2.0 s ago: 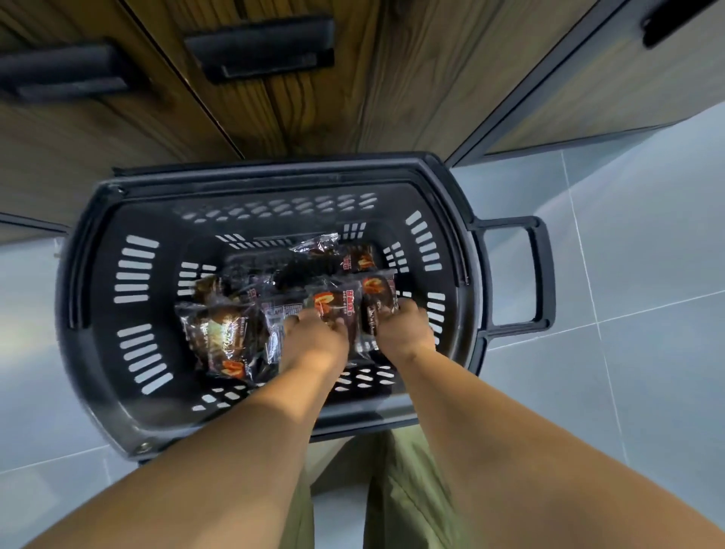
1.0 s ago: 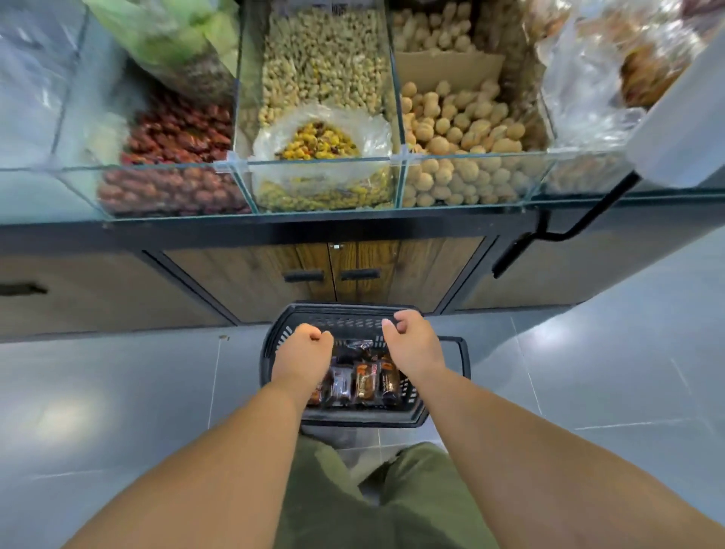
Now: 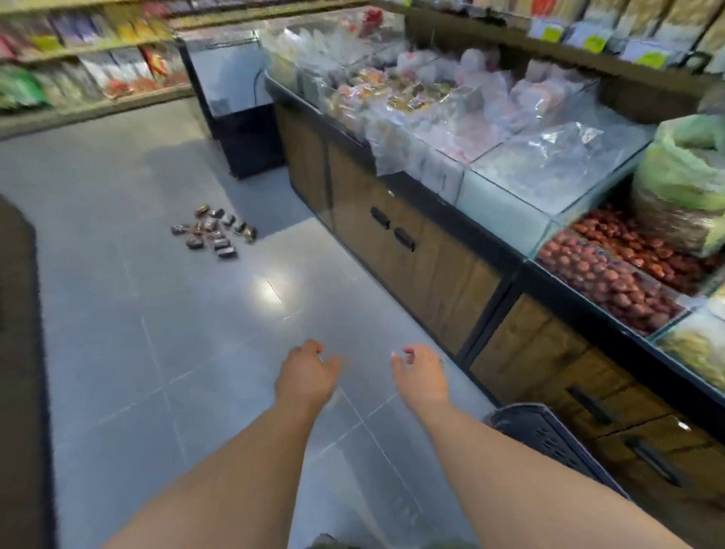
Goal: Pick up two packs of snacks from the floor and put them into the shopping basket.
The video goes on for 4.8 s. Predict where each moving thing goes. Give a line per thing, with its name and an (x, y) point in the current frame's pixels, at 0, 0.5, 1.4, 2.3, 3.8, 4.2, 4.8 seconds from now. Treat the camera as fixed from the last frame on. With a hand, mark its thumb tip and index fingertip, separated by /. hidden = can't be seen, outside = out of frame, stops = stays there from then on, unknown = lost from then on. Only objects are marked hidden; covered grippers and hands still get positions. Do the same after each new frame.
left hand: (331, 353)/(317, 345) (221, 287)/(211, 291) (141, 179)/(134, 187) (93, 118)/(88, 124) (126, 127)/(131, 129) (156, 166)/(161, 167) (179, 226)/(187, 220)
right hand: (393, 354)/(404, 352) (279, 277)/(291, 278) (186, 167)/(196, 171) (126, 113)/(135, 118) (143, 131)/(153, 136) (168, 167)/(181, 170) (190, 220)/(201, 219)

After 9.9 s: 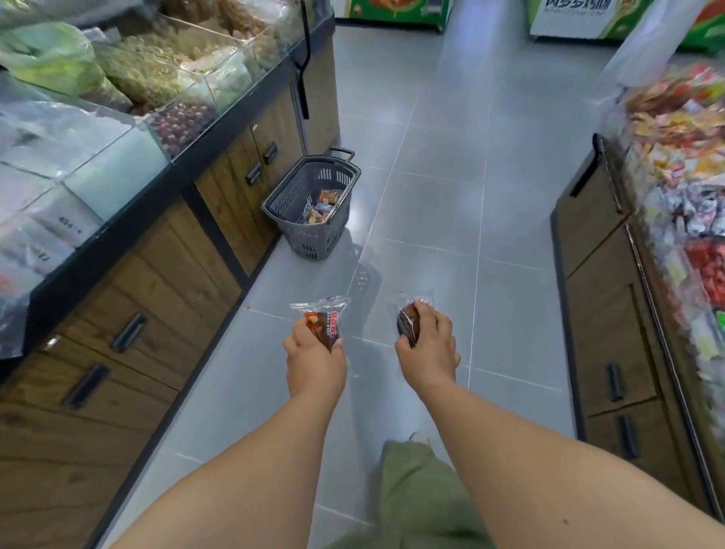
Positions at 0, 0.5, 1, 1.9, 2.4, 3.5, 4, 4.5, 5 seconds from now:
brown snack pack with red label: (322, 325) (340, 211) (298, 131) (274, 112) (276, 141) (307, 219) stops
brown snack pack in clear wrapper: (409, 321) (401, 199) (347, 124) (299, 100) (295, 120) (314, 207) stops
left hand: (338, 337)/(302, 317) (351, 217)/(321, 208) (307, 138)/(284, 134) (282, 114)/(265, 117) (284, 139)/(268, 147) (313, 218)/(300, 223) (304, 204)/(290, 208) (278, 141)/(282, 147) (278, 109)/(278, 116)
right hand: (405, 335)/(416, 300) (400, 210)/(403, 187) (346, 134)/(350, 117) (302, 109)/(296, 101) (299, 127)/(291, 122) (317, 211)/(310, 206) (307, 193)/(303, 189) (292, 128)/(289, 129) (290, 96)/(285, 97)

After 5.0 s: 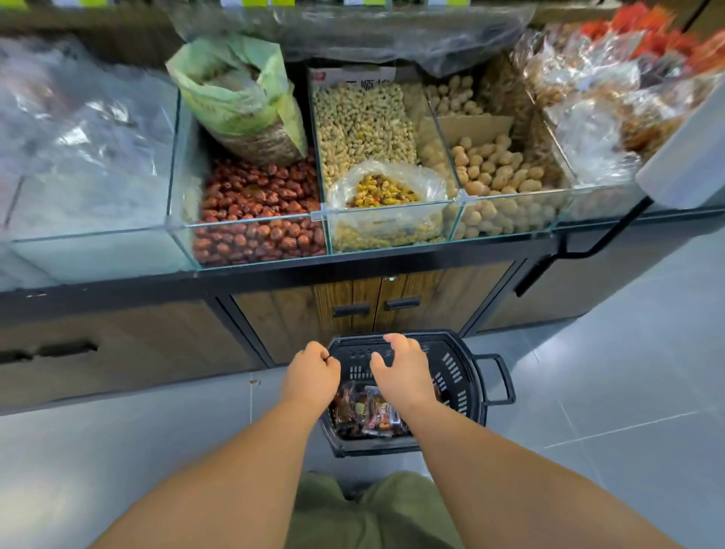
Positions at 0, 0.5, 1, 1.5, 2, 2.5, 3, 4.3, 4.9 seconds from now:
left hand: (326, 353)/(325, 355) (300, 358)/(292, 352) (176, 413)/(170, 407) outside outside outside outside unknown
right hand: (373, 351)/(382, 334) (356, 344)/(363, 328) (241, 387)/(252, 360) outside outside outside outside unknown

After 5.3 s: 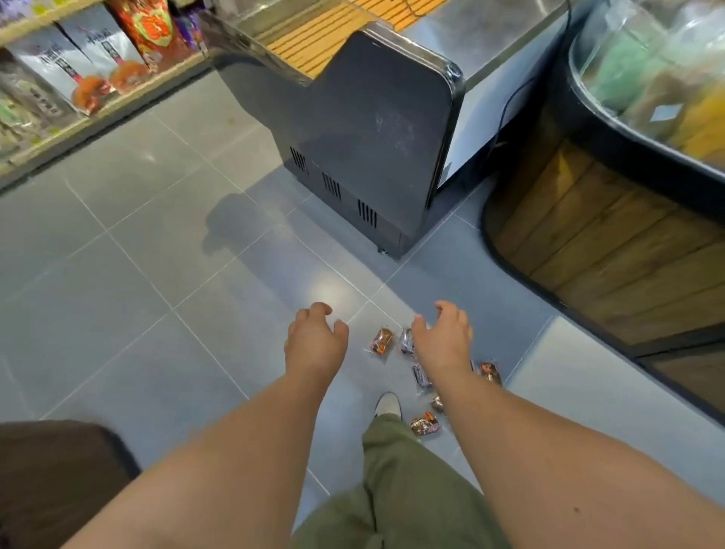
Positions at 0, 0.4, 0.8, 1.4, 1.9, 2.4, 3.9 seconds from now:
orange-brown snack pack in clear wrapper: (382, 341) (382, 341) (382, 341) (382, 341) (385, 338) (378, 329) (467, 250)
dark snack pack with white print: (408, 341) (408, 341) (408, 341) (408, 341) (407, 337) (408, 334) (525, 328)
left hand: (335, 318)/(326, 308) (350, 259)/(345, 253) (367, 269)/(364, 263) (378, 332)/(373, 317) (387, 347)/(382, 328) (378, 336)/(374, 316) (463, 274)/(463, 236)
right hand: (418, 312)/(437, 300) (416, 272)/(431, 267) (411, 282)/(422, 278) (405, 331)/(416, 325) (397, 338)/(407, 328) (397, 337)/(410, 322) (497, 325)/(563, 317)

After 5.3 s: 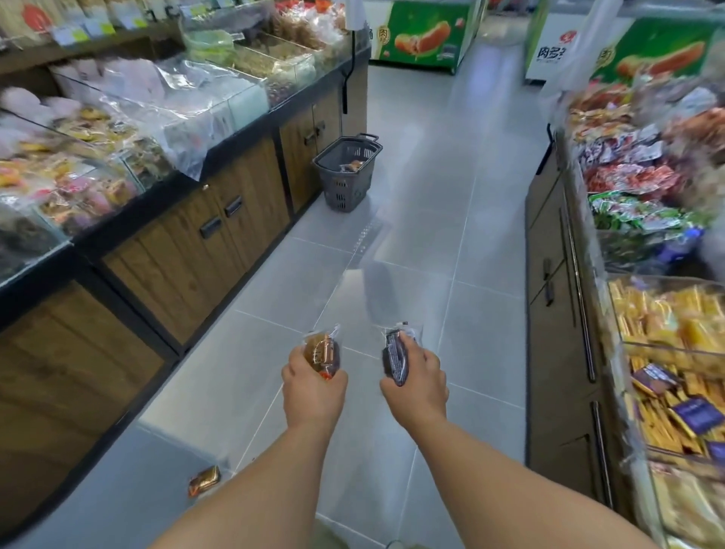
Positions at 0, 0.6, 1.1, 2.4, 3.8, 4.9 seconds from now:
orange-brown snack pack in clear wrapper: (322, 353) (338, 242) (325, 189) (336, 98) (333, 100) (341, 162)
dark snack pack with white print: (397, 355) (393, 243) (371, 188) (364, 94) (351, 92) (353, 152)
left hand: (339, 371)/(302, 346) (349, 251)/(323, 237) (333, 194)/(313, 183) (341, 100)/(327, 95) (340, 98)/(326, 101) (348, 160)/(338, 166)
right hand: (387, 374)/(403, 331) (385, 256)/(401, 229) (364, 198)/(379, 179) (359, 100)/(368, 89) (352, 94)/(349, 90) (357, 154)/(350, 152)

